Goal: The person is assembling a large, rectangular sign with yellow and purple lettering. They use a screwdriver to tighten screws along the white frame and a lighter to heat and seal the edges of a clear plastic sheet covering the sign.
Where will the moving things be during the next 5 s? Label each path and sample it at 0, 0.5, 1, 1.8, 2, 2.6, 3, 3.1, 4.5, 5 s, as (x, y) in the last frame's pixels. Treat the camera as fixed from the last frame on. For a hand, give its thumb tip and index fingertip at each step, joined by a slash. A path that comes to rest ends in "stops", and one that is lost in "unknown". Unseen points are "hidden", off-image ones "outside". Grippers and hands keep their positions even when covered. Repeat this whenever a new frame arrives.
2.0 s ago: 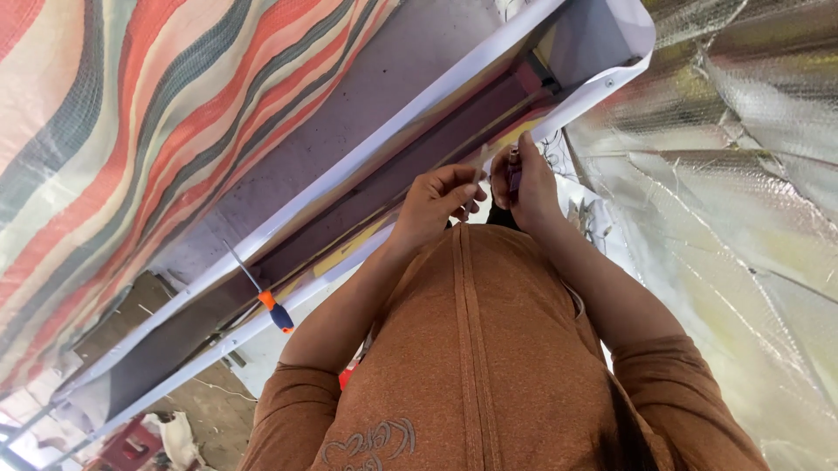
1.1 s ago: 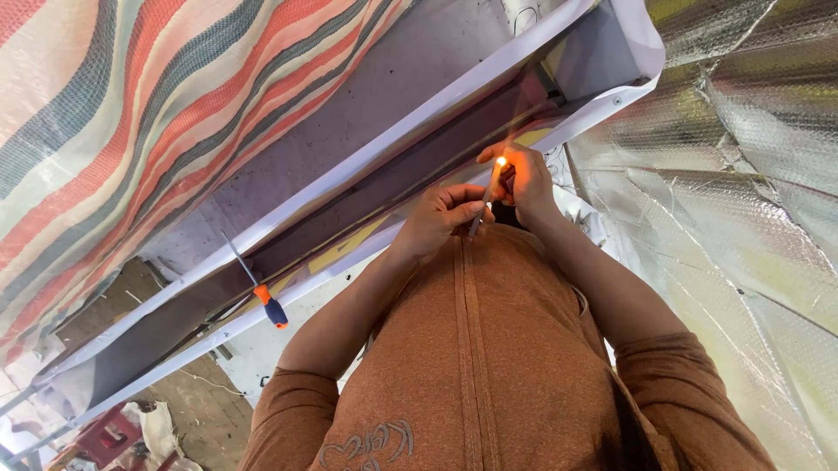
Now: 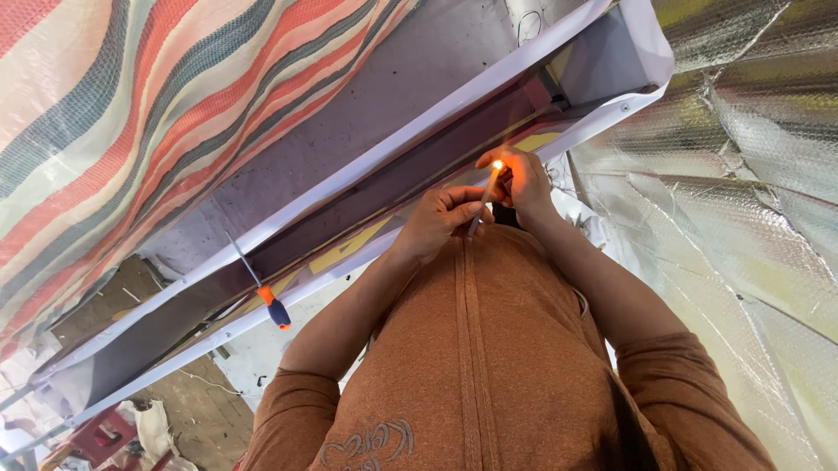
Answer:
purple lighter: (504, 182) (505, 183) (503, 183) (502, 182) (502, 182) (524, 160) (522, 163) (518, 162) (506, 94) (484, 102)
translucent glue stick: (482, 203) (483, 204) (480, 206) (478, 202) (479, 201) (484, 175) (494, 156) (495, 149) (486, 77) hidden
left hand: (481, 203)/(492, 195) (482, 202)/(494, 194) (482, 203)/(492, 196) (481, 202)/(481, 195) (482, 201)/(482, 194) (483, 187)/(484, 178) (497, 164)/(494, 160) (495, 162)/(492, 157) (453, 88)/(482, 55) (457, 68)/(485, 47)
right hand: (505, 156)/(480, 161) (505, 158)/(480, 165) (502, 157)/(477, 166) (501, 154)/(477, 165) (501, 152)/(478, 164) (497, 161)/(492, 158) (501, 146)/(498, 147) (499, 146)/(499, 147) (485, 86)/(492, 82) (465, 101)/(464, 105)

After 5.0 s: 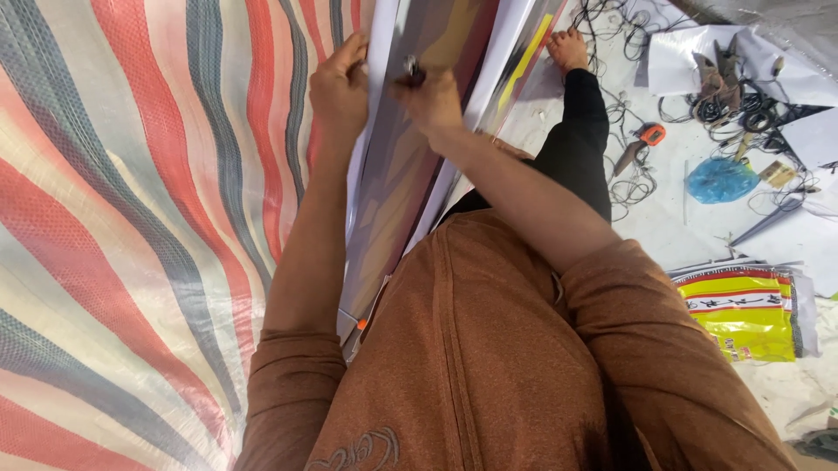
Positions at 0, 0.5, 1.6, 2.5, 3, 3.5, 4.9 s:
purple lighter: (414, 72) (438, 25) (434, 25) (421, 11) (441, 12) (447, 15) (502, 91)
translucent glue stick: hidden hidden hidden (398, 6) (425, 4) (432, 7) (483, 88)
left hand: (359, 69)/(363, 30) (378, 62)/(386, 37) (385, 51)/(372, 29) (374, 80)/(365, 19) (379, 55)/(373, 22) (379, 64)/(375, 18) (386, 112)/(373, 103)
right hand: (393, 88)/(397, 91) (398, 33)/(406, 29) (406, 27)/(414, 14) (387, 25)/(401, 22) (406, 23)/(416, 20) (410, 27)/(422, 24) (456, 104)/(463, 101)

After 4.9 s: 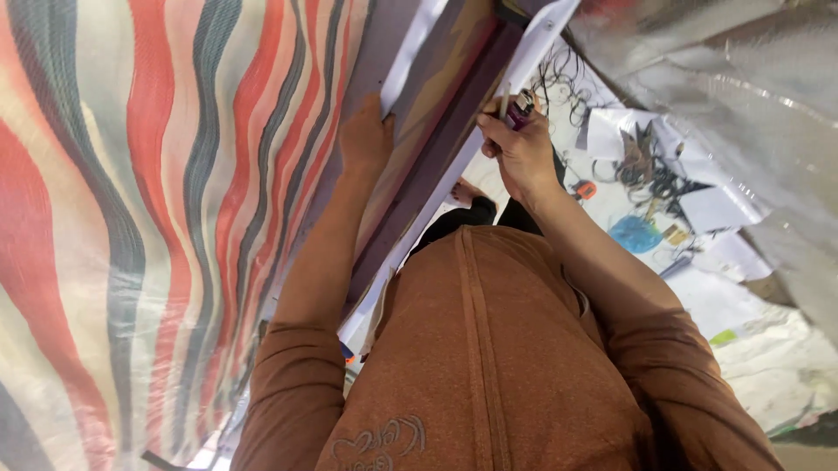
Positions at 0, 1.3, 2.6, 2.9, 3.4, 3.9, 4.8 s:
purple lighter: (520, 110) (690, 149) (491, 182) (491, 198) (590, 99) outside outside
translucent glue stick: (504, 105) (375, 241) hidden hidden hidden outside hidden
left hand: (393, 119)/(380, 109) (375, 226)/(387, 221) (359, 205)/(339, 188) (364, 201)/(349, 191) (365, 200)/(340, 185) (483, 72)/(476, 40) (482, 12)/outside
right hand: (478, 115)/(485, 114) (671, 143)/(676, 157) (464, 177)/(466, 180) (467, 196)/(467, 196) (553, 93)/(550, 87) outside outside

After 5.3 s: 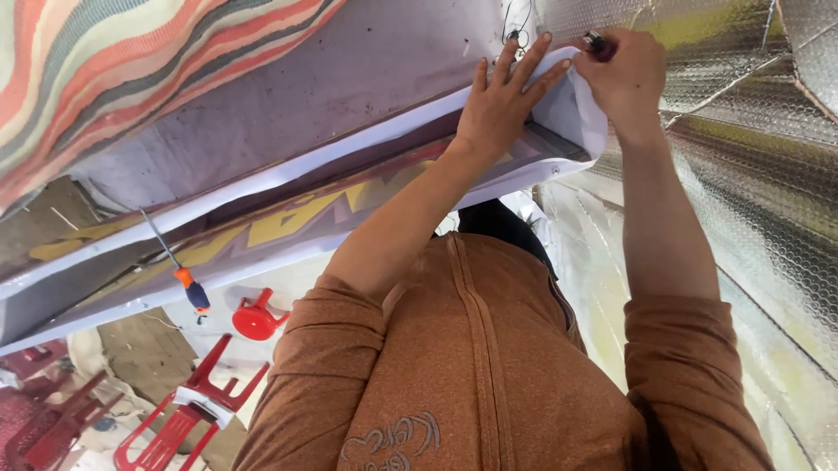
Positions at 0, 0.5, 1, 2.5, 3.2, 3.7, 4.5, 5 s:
purple lighter: (598, 46) (601, 60) (578, 83) (578, 178) (578, 185) (574, 186) (584, 185) (584, 184)
left hand: (513, 96)/(564, 62) (522, 93)/(565, 56) (512, 95)/(561, 59) (543, 181)/(560, 158) (543, 53)/(557, 67) (570, 54)/(541, 69) (540, 79)/(537, 69) (542, 186)/(557, 159)
right hand: (574, 50)/(589, 66) (574, 66)/(576, 58) (558, 84)/(566, 54) (579, 149)/(583, 158) (578, 153)/(577, 150) stops

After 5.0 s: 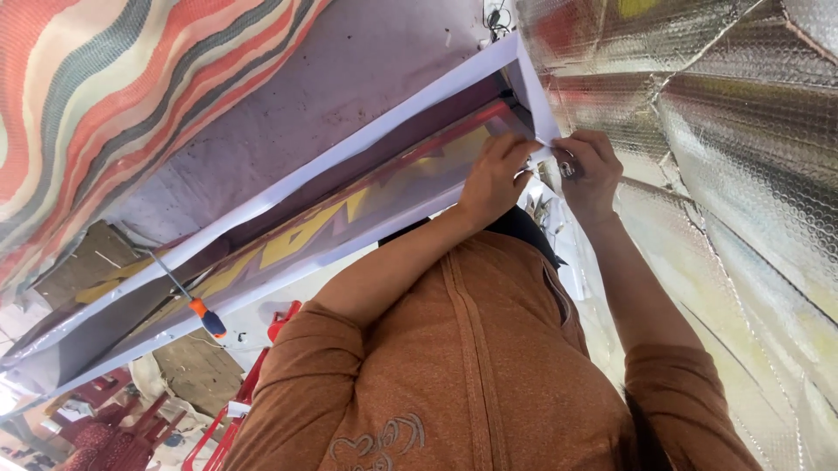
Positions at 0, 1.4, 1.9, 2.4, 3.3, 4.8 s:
purple lighter: (567, 167) (573, 148) (580, 148) (567, 148) (576, 152) (556, 165)
left hand: (529, 174)/(539, 145) (529, 168)/(547, 139) (530, 170)/(550, 138) (526, 165)/(546, 134) (565, 121)/(558, 126) (531, 44)/(510, 55)
right hand: (555, 142)/(556, 140) (553, 141)/(562, 130) (561, 138)/(569, 135) (569, 131)/(569, 137) (564, 138)/(573, 153) (547, 147)/(551, 139)

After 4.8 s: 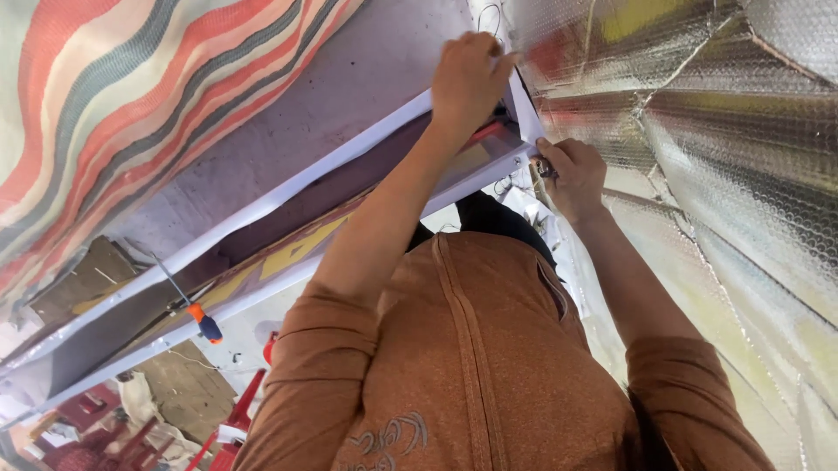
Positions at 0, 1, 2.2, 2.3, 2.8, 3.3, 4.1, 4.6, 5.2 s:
purple lighter: (543, 167) (539, 175) (537, 170) (539, 169) (548, 153) (537, 165) (391, 273) (326, 351) (338, 371)
left hand: (516, 54)/(497, 64) (524, 134)/(516, 134) (519, 108)/(514, 115) (517, 107)/(513, 116) (490, 72)/(482, 75) (502, 69)/(512, 39) (143, 321)/(129, 316) (205, 314)/(192, 304) (224, 316)/(196, 302)
right hand: (535, 151)/(538, 142) (527, 161)/(537, 144) (524, 159)/(535, 139) (524, 158)/(535, 138) (531, 138)/(537, 128) (520, 158)/(531, 132) (374, 256)/(384, 234) (314, 328)/(310, 322) (323, 346)/(317, 346)

